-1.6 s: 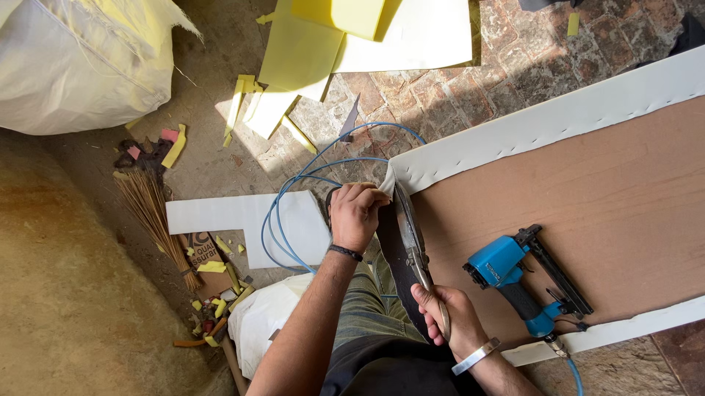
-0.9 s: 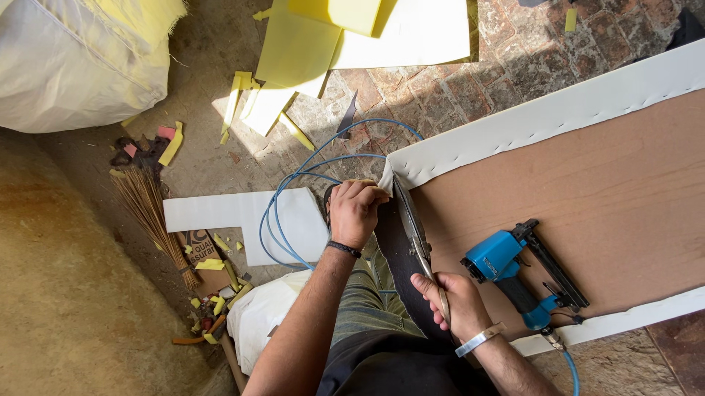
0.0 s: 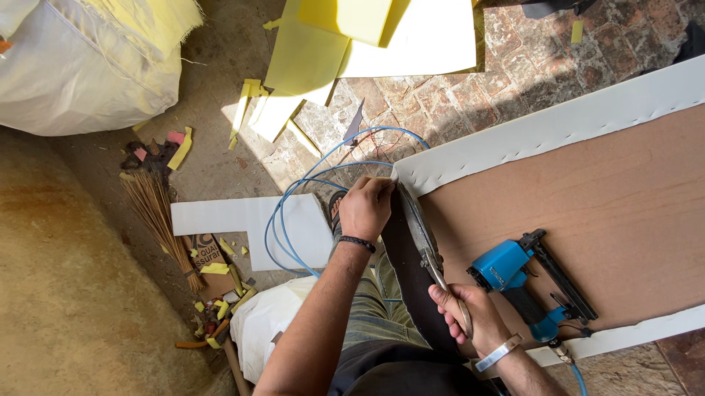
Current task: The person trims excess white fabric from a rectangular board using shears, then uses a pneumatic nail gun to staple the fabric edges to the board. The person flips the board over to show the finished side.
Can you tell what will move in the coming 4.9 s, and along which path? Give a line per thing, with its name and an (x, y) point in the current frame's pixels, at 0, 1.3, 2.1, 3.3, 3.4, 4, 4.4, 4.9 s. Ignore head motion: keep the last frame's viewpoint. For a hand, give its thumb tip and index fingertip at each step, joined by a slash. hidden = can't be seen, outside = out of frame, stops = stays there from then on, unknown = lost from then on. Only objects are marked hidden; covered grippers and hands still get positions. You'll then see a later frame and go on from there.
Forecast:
large metal shears with brass handles: (431, 259) (421, 254) (418, 251) (421, 253) (423, 254) (432, 256) (488, 266) (475, 249)
white upholstery fabric with dark backing: (408, 264) (404, 263) (401, 258) (400, 257) (401, 257) (404, 259) (418, 276) (415, 265)
left hand: (391, 184)/(390, 180) (389, 187)/(386, 185) (389, 186)/(384, 183) (391, 182)/(390, 175) (389, 181)/(389, 175) (386, 177)/(384, 174) (411, 211)/(404, 210) (409, 195)/(405, 205)
right hand: (433, 285)/(443, 311) (419, 281)/(429, 305) (417, 281)/(426, 305) (420, 279)/(429, 306) (420, 279)/(430, 306) (439, 285)/(449, 309) (504, 296)/(517, 314) (486, 280)/(501, 294)

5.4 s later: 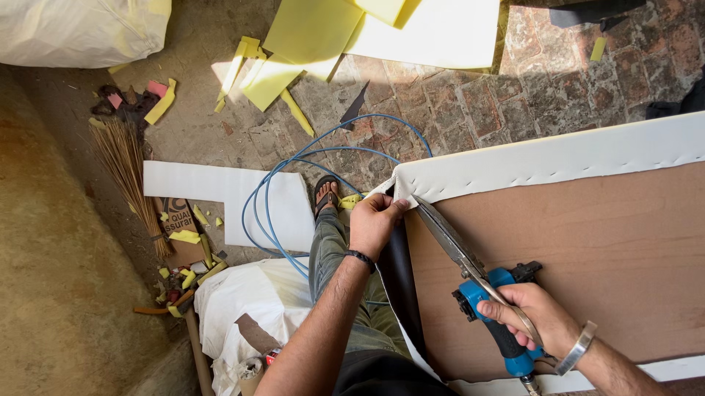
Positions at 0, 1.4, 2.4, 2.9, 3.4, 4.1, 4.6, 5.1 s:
large metal shears with brass handles: (474, 271) (467, 244) (511, 297) (527, 285) (634, 272) outside outside outside
white upholstery fabric with dark backing: (398, 279) (398, 280) (395, 286) (395, 286) (400, 297) (402, 293) (402, 298) (402, 310)
small white fabric scrap: hidden (400, 202) (344, 204) hidden hidden hidden hidden hidden
left hand: (405, 203)/(399, 214) (399, 208)/(395, 217) (345, 209)/(343, 207) (379, 274)/(378, 261) (444, 392)/(444, 370) (431, 378)/(421, 369) (430, 384)/(426, 377) (430, 393)/(429, 389)
right hand: (484, 306)/(494, 322) (476, 281)/(496, 293) (488, 342)/(534, 327) (536, 328)/(559, 320) (621, 322)/(662, 326) outside outside outside

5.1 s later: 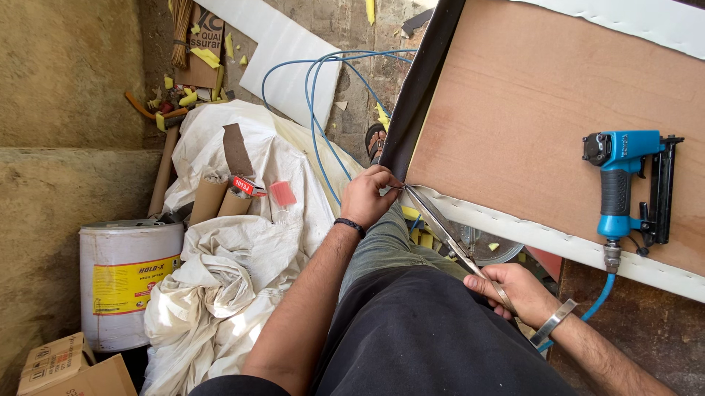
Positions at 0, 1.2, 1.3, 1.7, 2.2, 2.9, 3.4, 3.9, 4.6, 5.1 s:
large metal shears with brass handles: (463, 256) (468, 256) (468, 255) (463, 246) (478, 253) (461, 252) (456, 251) (465, 255) (468, 242) (473, 242)
right hand: (468, 279)/(484, 301) (472, 291)/(496, 305) (472, 291)/(496, 306) (468, 285)/(490, 294) (484, 291)/(498, 305) (468, 279)/(484, 301) (462, 286)/(482, 303) (475, 293)/(497, 308) (474, 282)/(507, 294) (486, 282)/(514, 293)

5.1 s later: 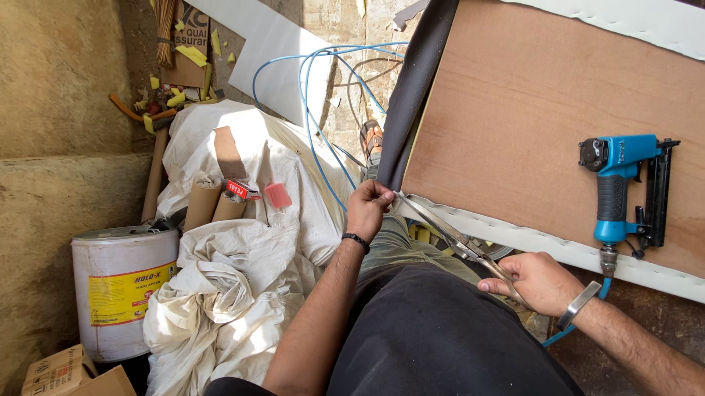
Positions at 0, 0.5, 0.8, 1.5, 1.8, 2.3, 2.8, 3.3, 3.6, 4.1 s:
large metal shears with brass handles: (469, 249) (467, 251) (466, 251) (466, 253) (464, 252) (470, 254) (465, 254) (476, 244) (475, 245) (478, 235)
left hand: (392, 191)/(389, 196) (396, 197)/(389, 194) (396, 195)/(389, 194) (396, 196)/(390, 196) (395, 200)/(390, 200) (387, 193)/(382, 195) (390, 204)/(387, 202) (388, 205)/(391, 204) (386, 207)/(391, 207) (380, 206)/(379, 203)
right hand: (482, 289)/(510, 299) (478, 286)/(498, 300) (479, 285)/(503, 301) (473, 282)/(499, 302) (476, 274)/(499, 295) (487, 285)/(504, 301) (483, 277)/(500, 299) (494, 268)/(513, 290) (488, 269)/(510, 292) (499, 275)/(528, 276)

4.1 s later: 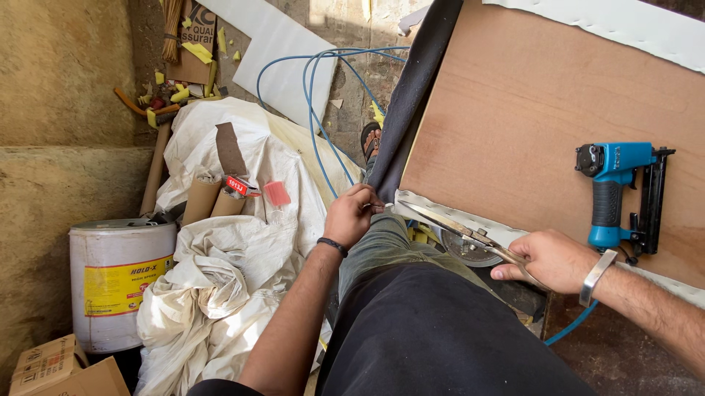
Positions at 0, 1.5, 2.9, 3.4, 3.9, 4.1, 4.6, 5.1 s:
large metal shears with brass handles: (476, 236) (475, 158) (479, 258) (458, 253) (438, 233) (438, 235) (428, 231) (476, 172)
left hand: (380, 205)/(380, 202) (397, 186)/(395, 187) (391, 205)/(384, 205) (386, 201)/(373, 197) (383, 207)/(356, 200) (382, 207)/(354, 198) (387, 207)/(363, 195) (367, 158)/(348, 134)
right hand: (495, 276)/(525, 279) (508, 160)/(509, 145) (498, 296)/(513, 303) (476, 269)/(485, 284) (451, 263)/(469, 265) (451, 271)/(470, 272) (438, 261)/(461, 265) (472, 205)/(475, 222)

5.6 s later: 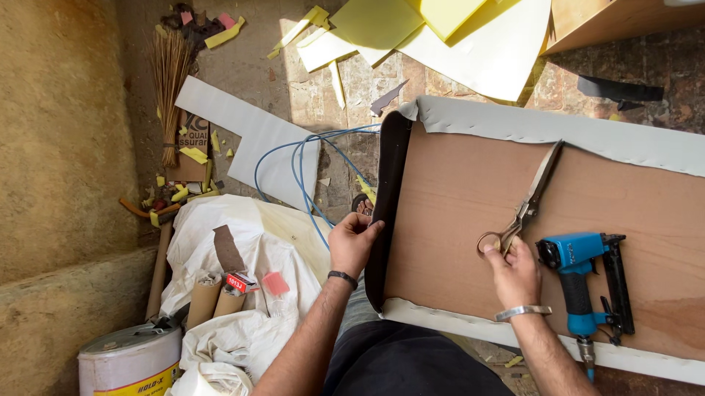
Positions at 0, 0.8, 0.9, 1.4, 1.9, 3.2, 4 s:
blue and black pneumatic nail gun: (587, 282) (587, 282) (587, 282) (587, 282) (617, 283) (633, 255) hidden
white upholstery fabric with dark backing: (387, 209) (418, 219) (418, 217) (418, 211) (417, 210) (425, 214) (423, 164)
left hand: (380, 224)/(372, 226) (412, 215)/(427, 222) (403, 211)/(424, 216) (428, 219)/(428, 192) (433, 230)/(427, 193) (400, 184)/(424, 192) (422, 111)/(426, 101)
right hand: (489, 247)/(501, 238) (418, 224)/(421, 241) (419, 222)/(420, 237) (467, 239)/(466, 235) (574, 288)/(600, 293) (602, 263)/(651, 248) (450, 103)/(451, 116)

